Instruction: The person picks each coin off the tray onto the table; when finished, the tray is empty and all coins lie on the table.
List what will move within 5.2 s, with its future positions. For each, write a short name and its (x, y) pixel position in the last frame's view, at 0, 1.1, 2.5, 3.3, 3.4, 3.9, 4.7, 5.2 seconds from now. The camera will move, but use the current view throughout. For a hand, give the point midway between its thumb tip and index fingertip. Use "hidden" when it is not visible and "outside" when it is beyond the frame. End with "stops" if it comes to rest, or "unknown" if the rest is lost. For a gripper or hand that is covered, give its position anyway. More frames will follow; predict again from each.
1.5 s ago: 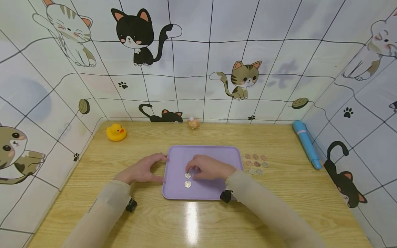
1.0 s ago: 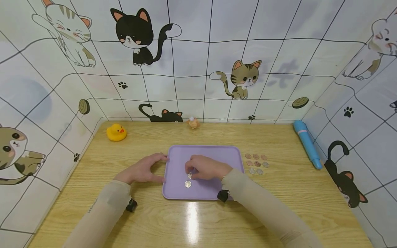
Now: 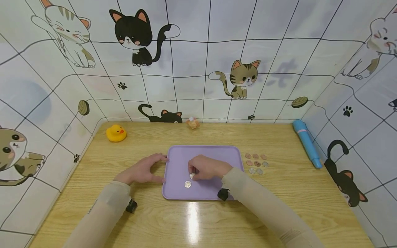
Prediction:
silver coin: (192, 176) (206, 172) (257, 171) (268, 172) stops
right hand: (195, 178) (209, 173) (261, 171) (271, 171) (271, 171) (271, 170) (270, 170) (253, 165)

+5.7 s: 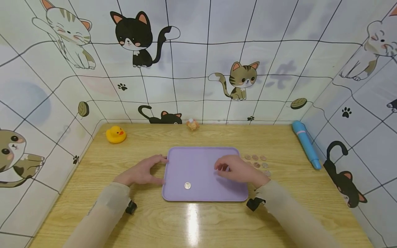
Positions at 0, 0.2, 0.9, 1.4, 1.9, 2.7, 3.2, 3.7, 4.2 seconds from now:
right hand: (219, 172) (206, 178) (188, 187) stops

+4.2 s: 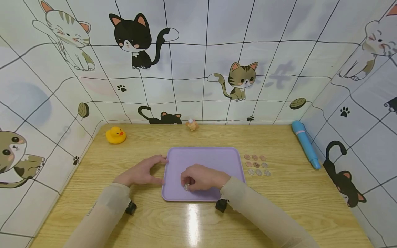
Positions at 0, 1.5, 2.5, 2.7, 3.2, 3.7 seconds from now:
silver coin: (187, 187) (230, 172) (253, 178) (254, 179) (253, 180) hidden
right hand: (189, 188) (233, 172) (257, 177) (258, 177) (257, 180) unknown

